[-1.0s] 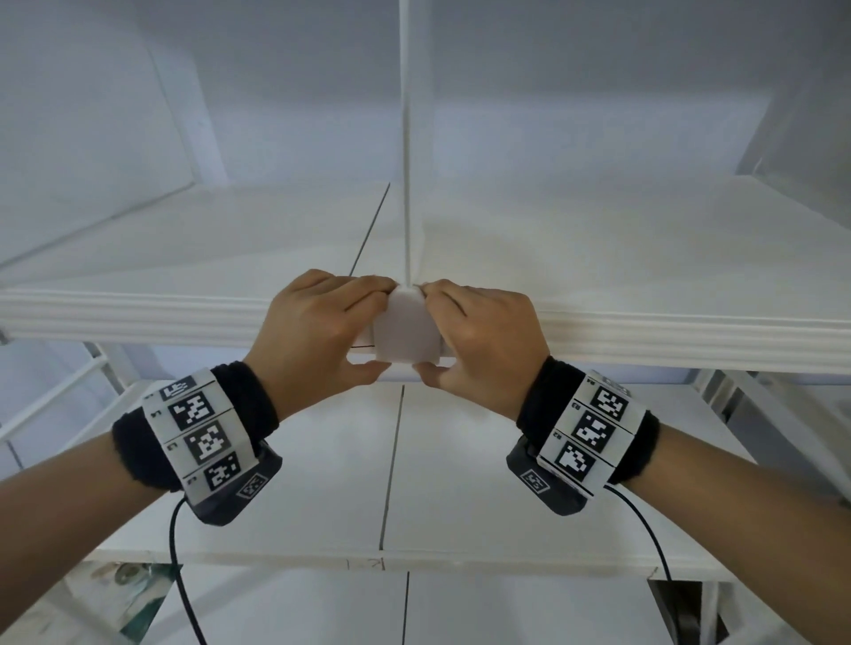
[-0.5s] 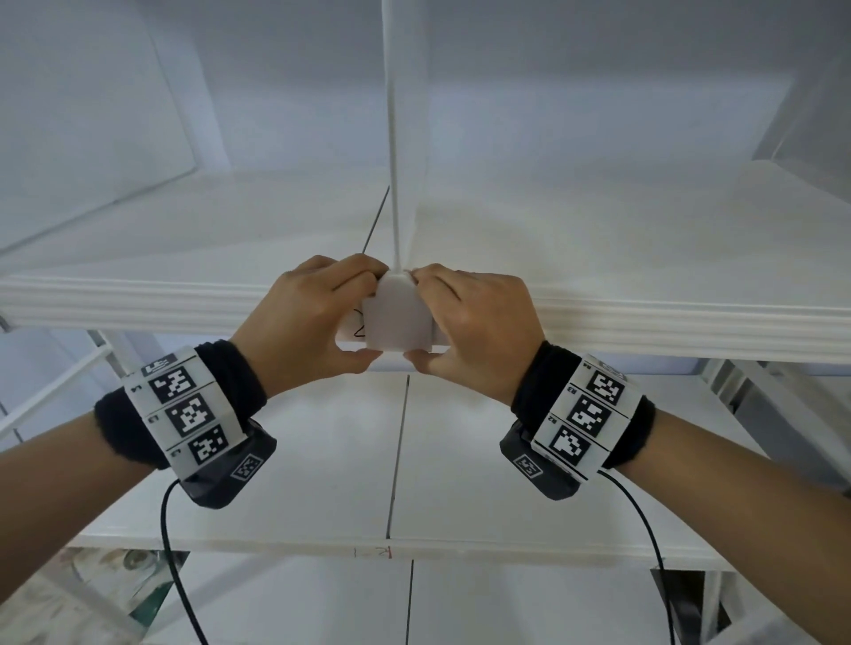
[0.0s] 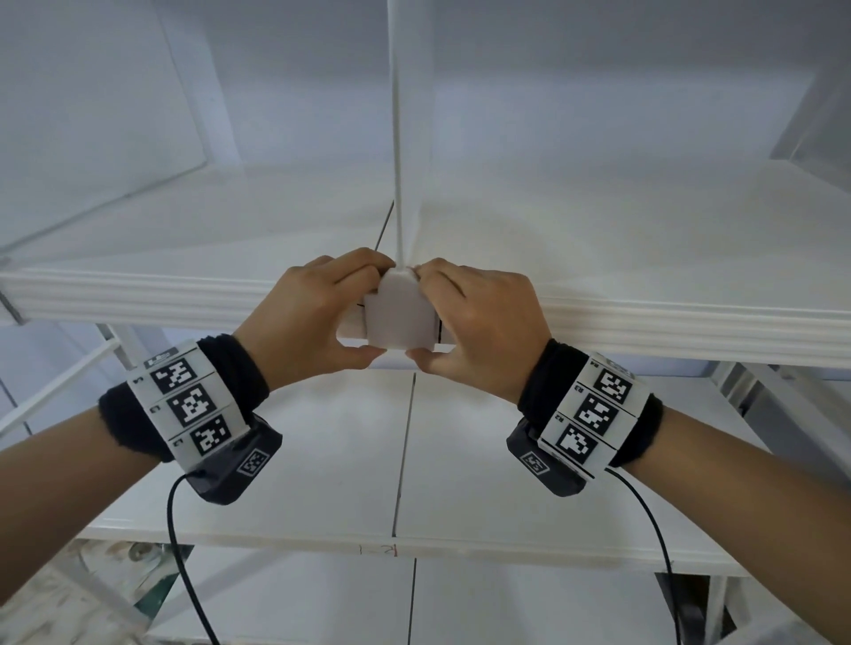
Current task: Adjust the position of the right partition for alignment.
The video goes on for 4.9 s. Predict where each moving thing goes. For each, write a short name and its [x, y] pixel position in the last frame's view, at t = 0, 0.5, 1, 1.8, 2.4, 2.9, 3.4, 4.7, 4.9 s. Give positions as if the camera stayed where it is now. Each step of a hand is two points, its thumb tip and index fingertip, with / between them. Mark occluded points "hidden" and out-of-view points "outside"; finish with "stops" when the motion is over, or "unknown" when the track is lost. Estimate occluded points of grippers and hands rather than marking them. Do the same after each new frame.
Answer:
translucent white shelf partition with clip: [406, 140] [407, 138] [409, 145] [391, 81] stops
translucent white shelf partition with clip: [827, 120] [827, 120] [827, 120] [827, 120] [827, 120] [827, 120] outside [836, 90] [834, 87]
left hand: [388, 349]/[384, 300] [399, 353]/[386, 300] [403, 355]/[388, 299] [394, 313]/[354, 299] outside outside outside outside outside
right hand: [413, 355]/[420, 292] [426, 352]/[428, 295] [430, 354]/[432, 299] [479, 359]/[473, 294] outside outside outside outside outside

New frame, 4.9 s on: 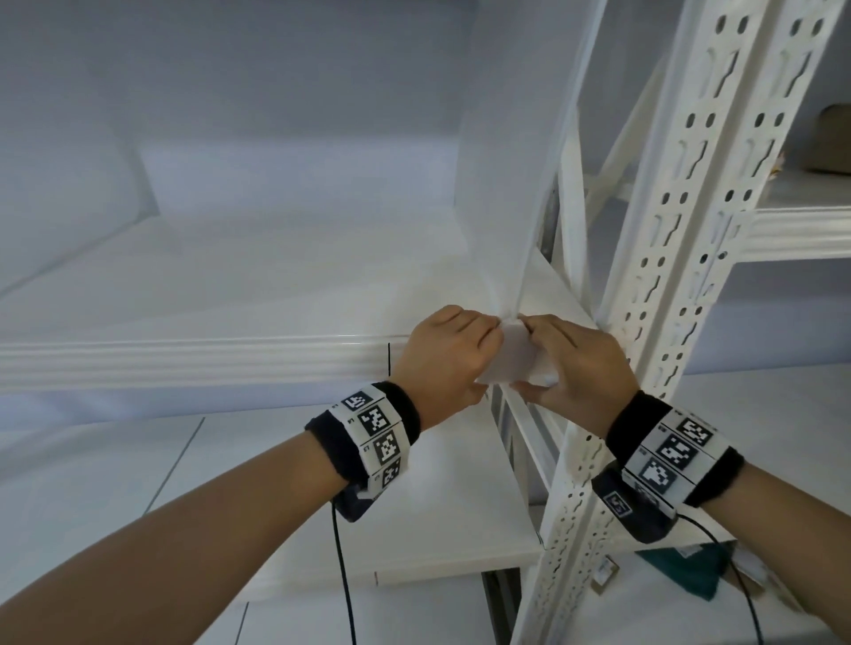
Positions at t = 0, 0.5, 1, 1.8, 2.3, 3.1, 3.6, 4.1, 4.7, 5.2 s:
translucent white shelf partition with clip: [519, 146] [411, 157] [384, 166] [375, 165] [375, 151] [366, 170] [361, 159] [354, 139] [360, 143] [335, 142]
left hand: [474, 399]/[483, 352] [377, 392]/[374, 350] [352, 388]/[347, 346] [342, 394]/[339, 350] [336, 392]/[338, 346] [352, 388]/[334, 349] [348, 398]/[335, 350] [347, 398]/[343, 340] [331, 398]/[347, 327] outside/[9, 421]
right hand: [515, 387]/[523, 327] [414, 389]/[417, 330] [388, 396]/[388, 339] [379, 398]/[378, 329] [377, 405]/[375, 339] [384, 396]/[375, 342] [384, 401]/[379, 347] [387, 401]/[380, 345] [389, 404]/[386, 347] [356, 413]/[382, 332]

